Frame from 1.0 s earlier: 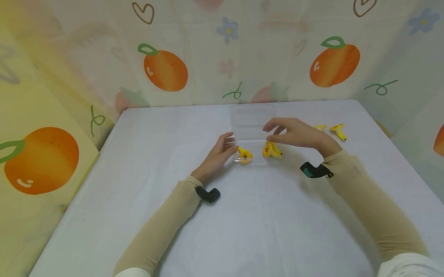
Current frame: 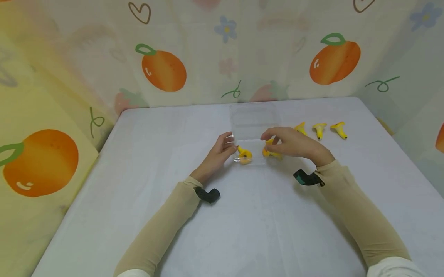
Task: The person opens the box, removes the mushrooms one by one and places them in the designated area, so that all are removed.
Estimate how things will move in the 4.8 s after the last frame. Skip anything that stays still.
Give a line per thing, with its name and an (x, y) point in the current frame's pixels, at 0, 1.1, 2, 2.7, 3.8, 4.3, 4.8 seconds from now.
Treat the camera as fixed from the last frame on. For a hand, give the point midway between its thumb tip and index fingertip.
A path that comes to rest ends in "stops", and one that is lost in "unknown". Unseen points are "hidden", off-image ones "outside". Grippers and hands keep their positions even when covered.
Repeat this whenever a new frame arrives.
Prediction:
yellow toy mushroom: (267, 152) (269, 147) (268, 145) (271, 145) (287, 134) (298, 131) (310, 131)
right hand: (260, 145) (259, 148) (261, 145) (262, 143) (278, 130) (289, 127) (301, 127)

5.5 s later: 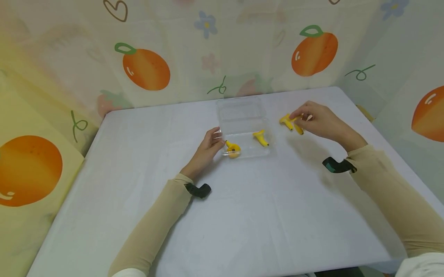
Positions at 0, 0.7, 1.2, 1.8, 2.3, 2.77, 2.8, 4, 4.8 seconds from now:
yellow toy mushroom: (297, 126) (298, 132) (297, 137) (297, 141) (298, 143) stops
right hand: (289, 121) (290, 128) (289, 132) (289, 136) (291, 139) (290, 140) (290, 140) (291, 142) (289, 128)

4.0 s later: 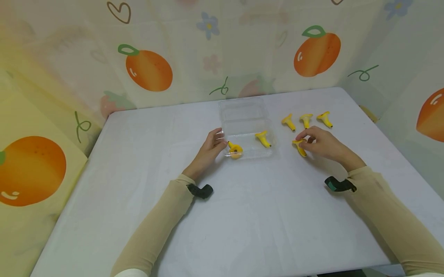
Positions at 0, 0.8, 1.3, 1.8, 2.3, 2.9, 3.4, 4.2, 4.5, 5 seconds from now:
right hand: (293, 143) (291, 129) (282, 120) (270, 115) (263, 115) (253, 120) (252, 124) (254, 129) stops

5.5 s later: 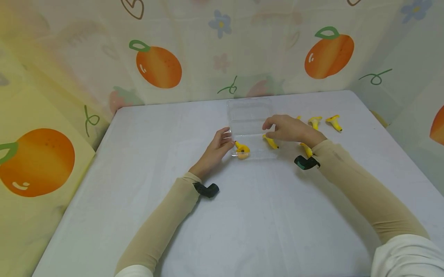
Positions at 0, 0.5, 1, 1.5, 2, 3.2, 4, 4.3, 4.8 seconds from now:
yellow toy mushroom: (271, 142) (271, 142) (271, 142) (270, 141) (269, 141) (265, 136) (263, 133) stops

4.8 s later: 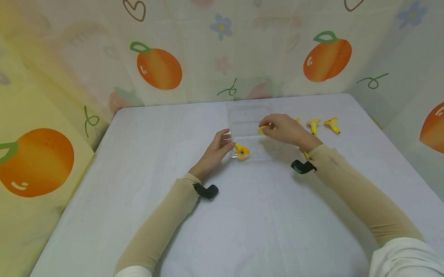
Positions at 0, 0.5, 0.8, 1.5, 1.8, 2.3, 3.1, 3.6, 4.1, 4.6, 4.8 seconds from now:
yellow toy mushroom: (264, 132) (267, 128) (270, 125) (275, 121) (280, 121) (286, 120) (294, 119) (300, 119) (310, 120) (319, 120) (322, 121)
right hand: (257, 129) (259, 126) (262, 122) (267, 118) (272, 117) (278, 116) (287, 116) (293, 115) (302, 115) (310, 115) (314, 115)

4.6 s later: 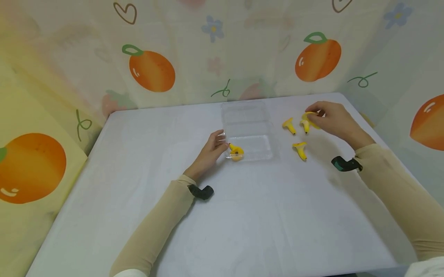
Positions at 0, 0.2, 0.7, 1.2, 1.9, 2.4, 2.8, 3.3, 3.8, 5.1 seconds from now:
yellow toy mushroom: (311, 119) (314, 120) (319, 123) (319, 127) (318, 134) (317, 139) (317, 142) (317, 144) (317, 146) (314, 147)
right hand: (302, 114) (305, 115) (310, 117) (311, 122) (309, 129) (309, 133) (310, 136) (309, 138) (309, 140) (307, 142)

